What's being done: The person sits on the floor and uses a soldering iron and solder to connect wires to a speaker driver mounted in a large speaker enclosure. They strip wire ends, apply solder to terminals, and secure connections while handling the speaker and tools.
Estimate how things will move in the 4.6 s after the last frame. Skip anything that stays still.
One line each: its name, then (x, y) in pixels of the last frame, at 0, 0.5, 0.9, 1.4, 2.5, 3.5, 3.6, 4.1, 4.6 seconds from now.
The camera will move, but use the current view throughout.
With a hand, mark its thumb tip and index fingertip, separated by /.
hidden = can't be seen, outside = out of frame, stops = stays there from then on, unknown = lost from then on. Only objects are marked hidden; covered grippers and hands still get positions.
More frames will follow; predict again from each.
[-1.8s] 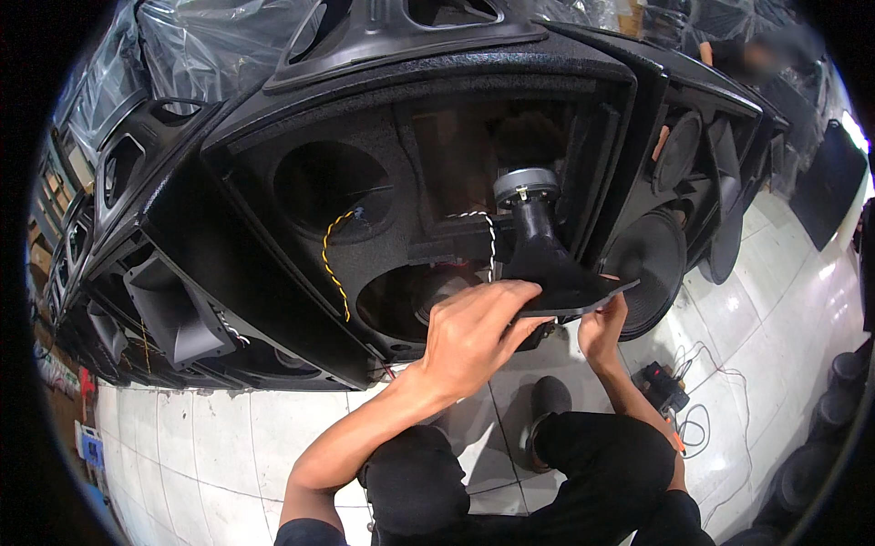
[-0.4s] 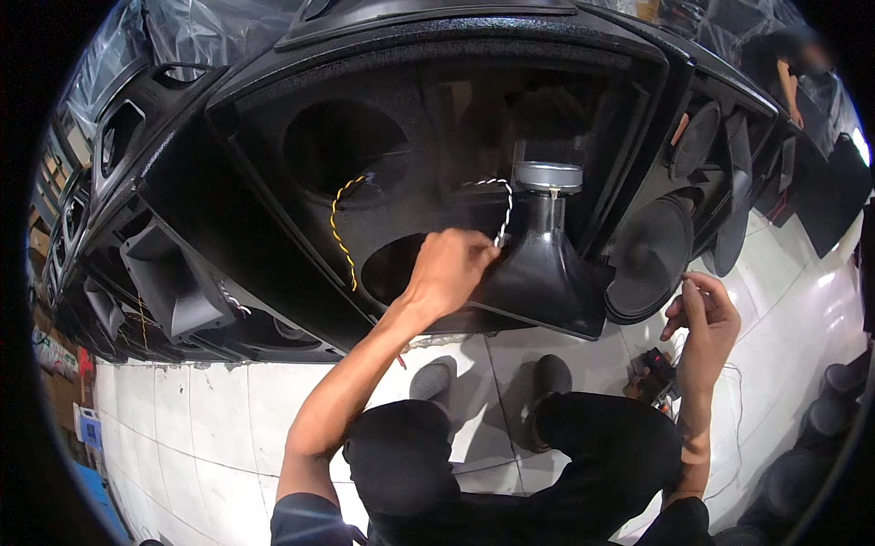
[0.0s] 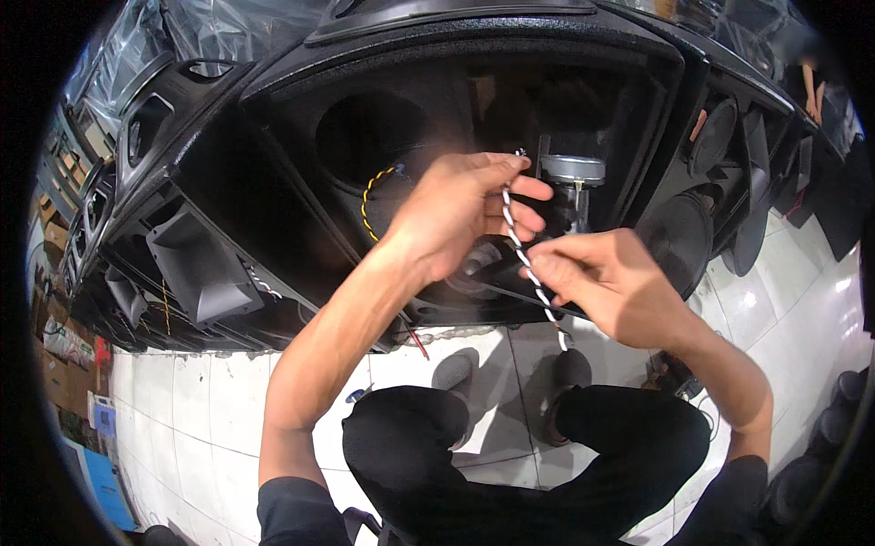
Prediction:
black and white twisted wire: (517, 243) (508, 228) (486, 244) (496, 221) (448, 193) (539, 222) (533, 221) (542, 233) (482, 233)
left hand: (512, 160)/(524, 177) (484, 206)/(457, 163) (522, 316)/(526, 305) (513, 301)/(509, 296) (450, 223)/(451, 230) (498, 260)/(504, 259) (493, 258)/(498, 259) (507, 272)/(514, 272) (547, 304)/(557, 295)
right hand: (548, 266)/(539, 277) (566, 271)/(570, 305) (546, 321)/(546, 343) (550, 311)/(563, 342) (622, 309)/(617, 336) (576, 292)/(571, 265) (573, 290)/(568, 265) (570, 296)/(565, 277) (600, 288)/(590, 277)

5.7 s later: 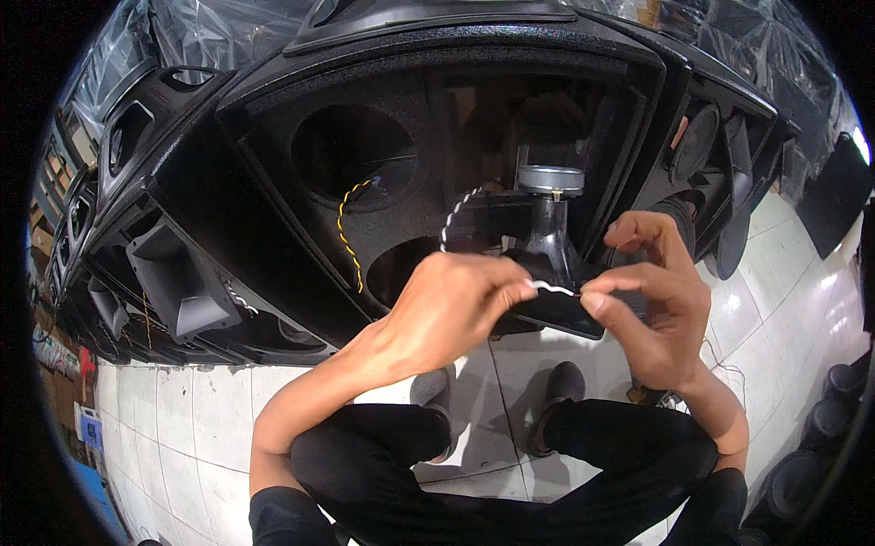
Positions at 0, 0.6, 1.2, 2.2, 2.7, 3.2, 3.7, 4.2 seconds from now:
black and white twisted wire: (444, 244) (520, 247) (518, 258) (517, 232) (523, 268) (523, 254) (523, 282) (515, 262)
left hand: (520, 289)/(521, 280) (509, 262)/(508, 253) (510, 267)/(499, 249) (500, 242)/(502, 229) (498, 275)/(511, 259) (499, 255)/(508, 242) (500, 278)/(516, 257) (496, 245)/(499, 234)
right hand: (601, 293)/(600, 282) (616, 278)/(616, 265) (617, 285)/(616, 271) (634, 265)/(630, 256) (650, 271)/(648, 256) (601, 290)/(593, 280) (609, 274)/(611, 270) (591, 315)/(597, 308)

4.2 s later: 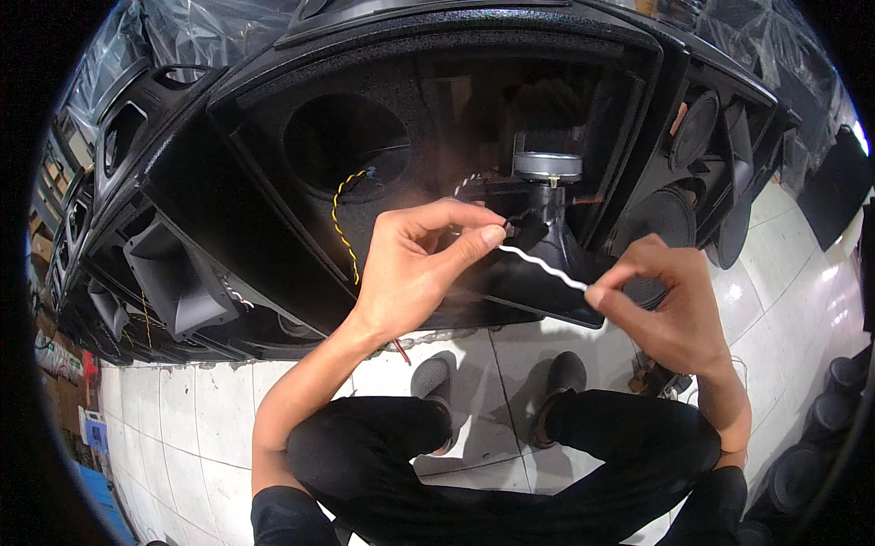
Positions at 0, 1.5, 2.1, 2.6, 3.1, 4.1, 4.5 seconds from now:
black and white twisted wire: (513, 250) (468, 287) (462, 154) (465, 152) (469, 146) (479, 246) (477, 246)
left hand: (493, 232)/(496, 221) (528, 215)/(522, 209) (530, 192)/(528, 180) (535, 192)/(533, 178) (540, 188)/(539, 176) (548, 174)/(549, 167) (547, 175)/(550, 167)
right hand: (591, 303)/(597, 297) (571, 213)/(564, 209) (566, 197)/(563, 195) (576, 199)/(574, 193) (579, 201)/(579, 189) (579, 194)/(573, 201) (561, 196)/(565, 201)

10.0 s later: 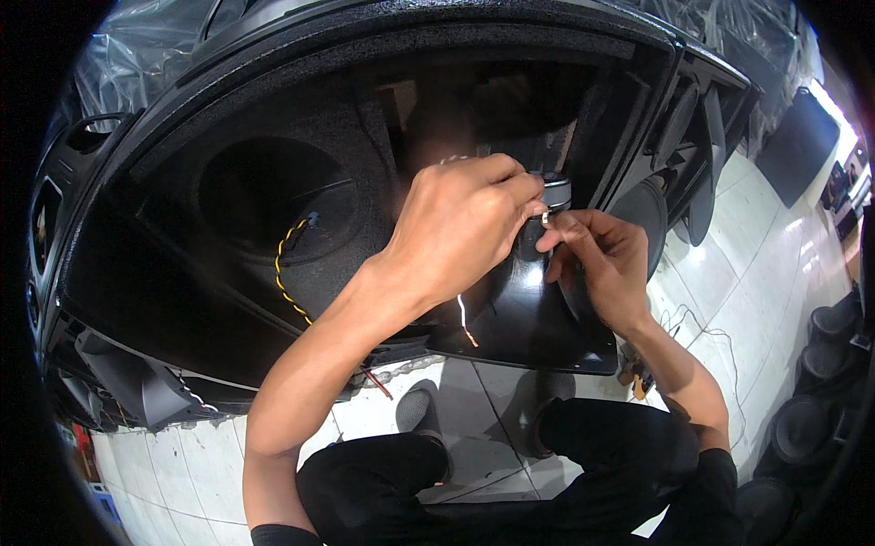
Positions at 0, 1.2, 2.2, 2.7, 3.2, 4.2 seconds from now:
black and white twisted wire: (461, 304) (422, 251) (448, 157) stops
blue and white solder spool: hidden hidden hidden (333, 458) (336, 450) (194, 382)
left hand: (525, 205)/(526, 193) (533, 189)/(538, 178) (356, 284)/(345, 271) (327, 450)/(334, 448) (350, 450)/(346, 462) (217, 373)/(212, 352)
right hand: (559, 222)/(546, 232) (540, 230)/(546, 231) (594, 237)/(585, 238) (673, 345)/(665, 362) (665, 344)/(660, 359) (654, 402)/(653, 414)

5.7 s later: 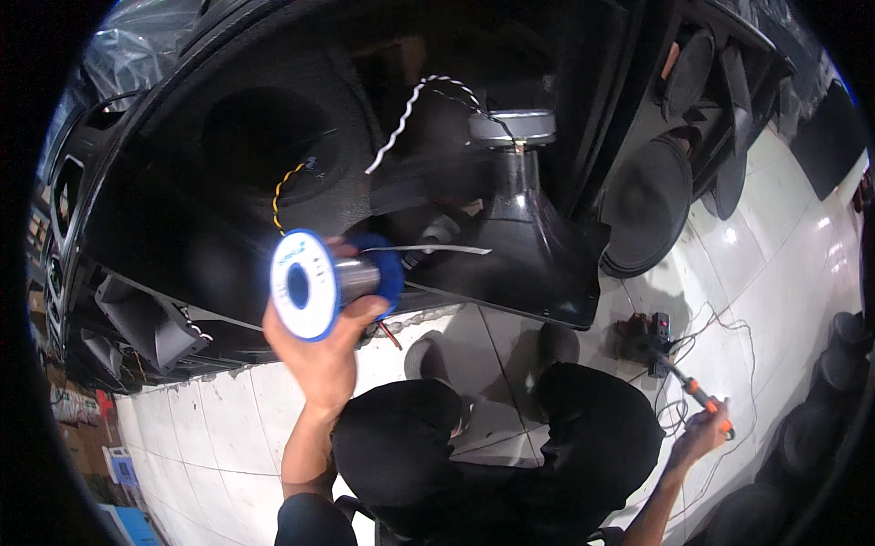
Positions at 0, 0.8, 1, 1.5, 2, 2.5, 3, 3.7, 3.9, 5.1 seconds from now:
blue and white solder spool: (335, 280) (422, 241) (405, 238) (412, 237) (421, 232) (425, 229) stops
orange and gray soldering iron: (690, 386) (649, 222) (655, 230) (656, 235) (650, 219) (640, 212) (636, 212) (636, 214) (631, 221) (617, 233)
left hand: (381, 298)/(328, 250) (470, 255)/(402, 206) (453, 250)/(398, 210) (458, 253)/(406, 215) (470, 253)/(415, 213) (480, 248)/(419, 208) (484, 248)/(421, 206) stops
right hand: (724, 401)/(711, 397) (696, 254)/(677, 233) (704, 258)/(686, 236) (707, 254)/(683, 256) (711, 239)/(683, 229) (701, 234)/(675, 224) (704, 237)/(672, 224) (702, 244)/(670, 228) (694, 262)/(671, 238) (665, 302)/(654, 259)

